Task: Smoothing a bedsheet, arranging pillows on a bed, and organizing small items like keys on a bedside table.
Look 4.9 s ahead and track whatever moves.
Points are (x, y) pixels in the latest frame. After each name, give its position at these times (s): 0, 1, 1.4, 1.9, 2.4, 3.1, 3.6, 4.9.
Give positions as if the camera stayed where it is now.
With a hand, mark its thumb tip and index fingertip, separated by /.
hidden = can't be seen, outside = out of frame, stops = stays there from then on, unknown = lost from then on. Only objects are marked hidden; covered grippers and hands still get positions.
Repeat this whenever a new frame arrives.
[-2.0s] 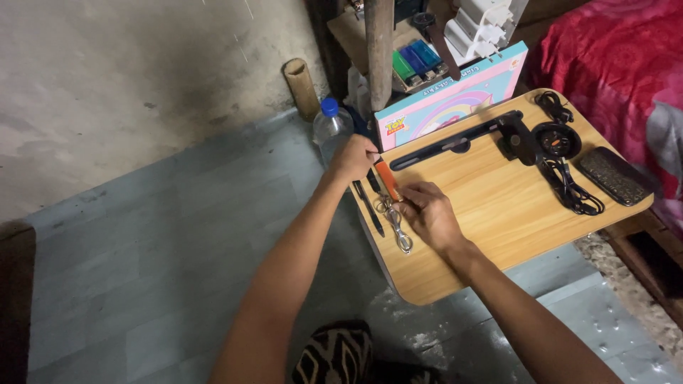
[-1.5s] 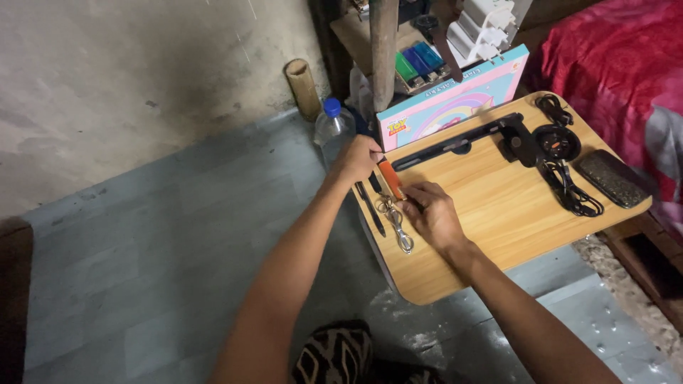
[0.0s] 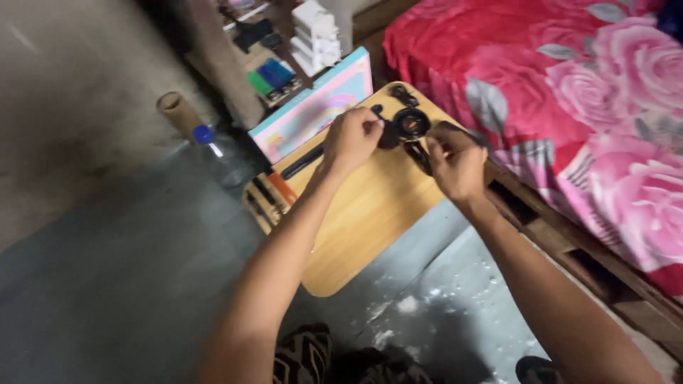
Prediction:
dark patterned case: (452, 132) (472, 147) (427, 159) (340, 220) (331, 255) (335, 258) (339, 261) (339, 261)
left hand: (379, 124)/(379, 123) (462, 125)/(455, 115) (416, 139)/(405, 125) (338, 243)/(320, 209) (332, 285)/(308, 250) (345, 242)/(321, 216) (409, 183)/(394, 171) (389, 96)/(381, 90)
right hand: (429, 138)/(429, 131) (462, 163)/(486, 137) (438, 184)/(454, 145) (368, 237)/(361, 197) (353, 262)/(333, 233) (354, 238)/(344, 210) (439, 184)/(434, 171) (409, 110)/(406, 96)

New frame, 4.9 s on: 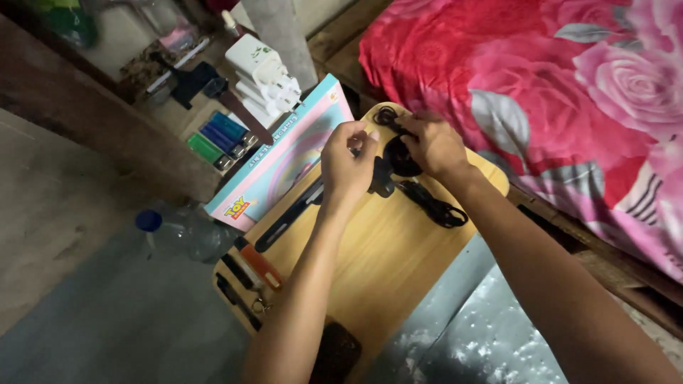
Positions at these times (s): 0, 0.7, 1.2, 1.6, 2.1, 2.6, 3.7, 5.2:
small coiled black cable: (392, 121) (451, 161) (478, 174) (485, 179) (486, 180) (486, 180) hidden (487, 181)
long bundled black cable: (433, 205) (433, 205) (433, 205) (433, 205) (433, 205) (438, 206) (448, 142) (445, 139)
black phone holder clamp: (381, 178) (381, 178) (381, 178) (381, 178) (381, 178) (378, 174) (386, 112) (385, 117)
left hand: (376, 134)/(364, 127) (402, 149)/(392, 141) (415, 165)/(401, 155) (464, 198)/(460, 181) (356, 148)/(338, 151) (368, 145)/(359, 154) (375, 97)/(354, 107) (458, 171)/(456, 174)
right hand: (405, 139)/(399, 122) (456, 175)/(452, 155) (490, 195)/(481, 175) (491, 197)/(491, 171) (453, 233)/(451, 209) (443, 222)/(444, 198) (450, 153)/(454, 137) (488, 200)/(493, 182)

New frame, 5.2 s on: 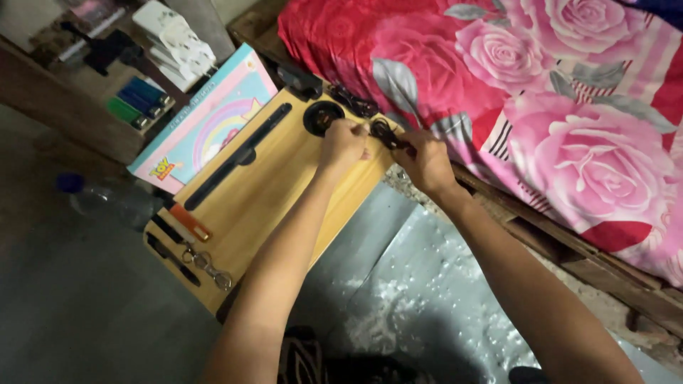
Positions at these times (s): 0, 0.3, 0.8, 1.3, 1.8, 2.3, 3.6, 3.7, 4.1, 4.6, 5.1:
small coiled black cable: (386, 134) (379, 134) (338, 111) (329, 116) (327, 116) stops
left hand: (368, 130)/(368, 134) (362, 127)/(363, 131) (324, 110)/(319, 110) (315, 117)/(319, 119) (317, 121)/(317, 118) (326, 126)/(326, 122) (194, 101)/(211, 106) (196, 100)/(211, 103) (211, 104)/(225, 110) (328, 143)/(332, 136) (411, 178)/(415, 161)
right hand: (391, 152)/(395, 137) (390, 148)/(393, 137) (351, 124)/(350, 114) (347, 129)/(345, 117) (348, 133)/(350, 119) (365, 150)/(363, 135) (238, 197)/(236, 190) (249, 197)/(245, 190) (260, 196)/(256, 189) (323, 190)/(320, 173) (421, 192)/(418, 166)

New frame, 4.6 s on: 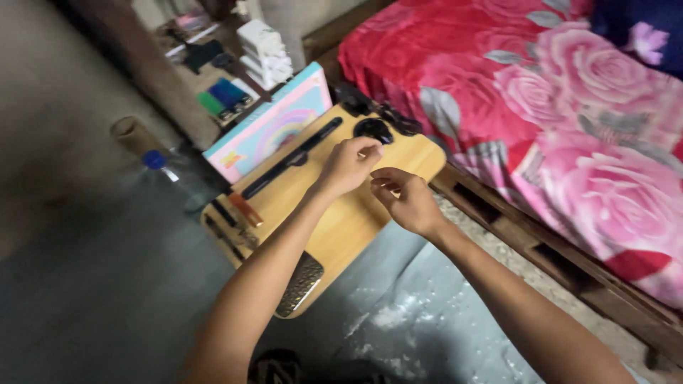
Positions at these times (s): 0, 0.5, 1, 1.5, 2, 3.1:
left hand: (381, 151)/(383, 147) (453, 189)/(457, 175) (476, 190)/(480, 170) (587, 108)/(582, 80) unknown
right hand: (373, 191)/(370, 176) (467, 198)/(465, 176) (500, 202)/(511, 166) (622, 101)/(645, 28) unknown

